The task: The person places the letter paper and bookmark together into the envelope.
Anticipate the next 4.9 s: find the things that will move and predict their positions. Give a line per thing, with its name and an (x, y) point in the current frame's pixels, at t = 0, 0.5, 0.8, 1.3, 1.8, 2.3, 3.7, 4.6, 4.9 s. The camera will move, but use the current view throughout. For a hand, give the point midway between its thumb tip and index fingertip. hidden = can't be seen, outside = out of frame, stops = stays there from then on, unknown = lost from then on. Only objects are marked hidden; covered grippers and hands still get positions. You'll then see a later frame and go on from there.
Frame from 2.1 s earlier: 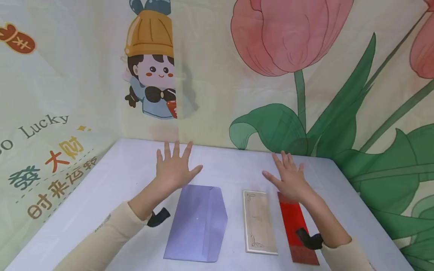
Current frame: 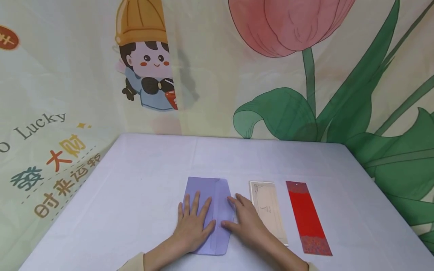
left hand: (211, 210) (209, 208) (209, 206) (209, 204) (208, 199) stops

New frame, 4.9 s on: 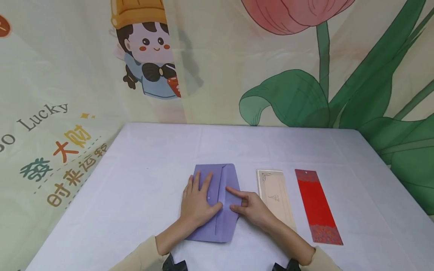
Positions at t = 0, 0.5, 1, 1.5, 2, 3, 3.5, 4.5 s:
right hand: (227, 199) (228, 196) (227, 196) (227, 197) (227, 197) (246, 185) (272, 187) (270, 189)

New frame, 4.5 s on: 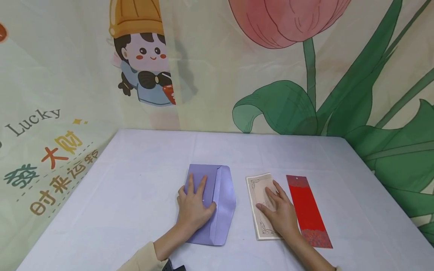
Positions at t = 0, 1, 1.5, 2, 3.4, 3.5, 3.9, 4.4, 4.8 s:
cream folded letter paper: (265, 205) (246, 198) (229, 205) (226, 207) (220, 207) stops
right hand: (263, 197) (247, 192) (230, 202) (227, 205) (220, 205) stops

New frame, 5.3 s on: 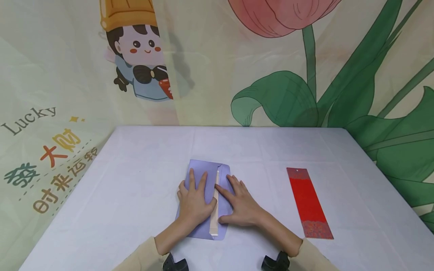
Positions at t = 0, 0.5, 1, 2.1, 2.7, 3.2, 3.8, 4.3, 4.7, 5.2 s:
red bookmark: (309, 201) (309, 201) (309, 201) (309, 201) (309, 201) (306, 200) (299, 196) (267, 193) (241, 201) (227, 204)
right hand: (217, 203) (217, 202) (215, 201) (237, 187) (300, 196) (298, 195) (298, 193) (272, 188) (246, 192) (234, 199)

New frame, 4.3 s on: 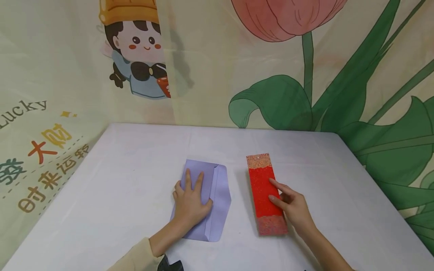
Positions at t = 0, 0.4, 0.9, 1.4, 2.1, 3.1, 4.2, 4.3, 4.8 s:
red bookmark: (265, 193) (239, 201) (225, 204) (224, 201) (221, 201) (218, 202) stops
right hand: (268, 189) (243, 193) (231, 200) (230, 197) (225, 198) (221, 199) (216, 201) stops

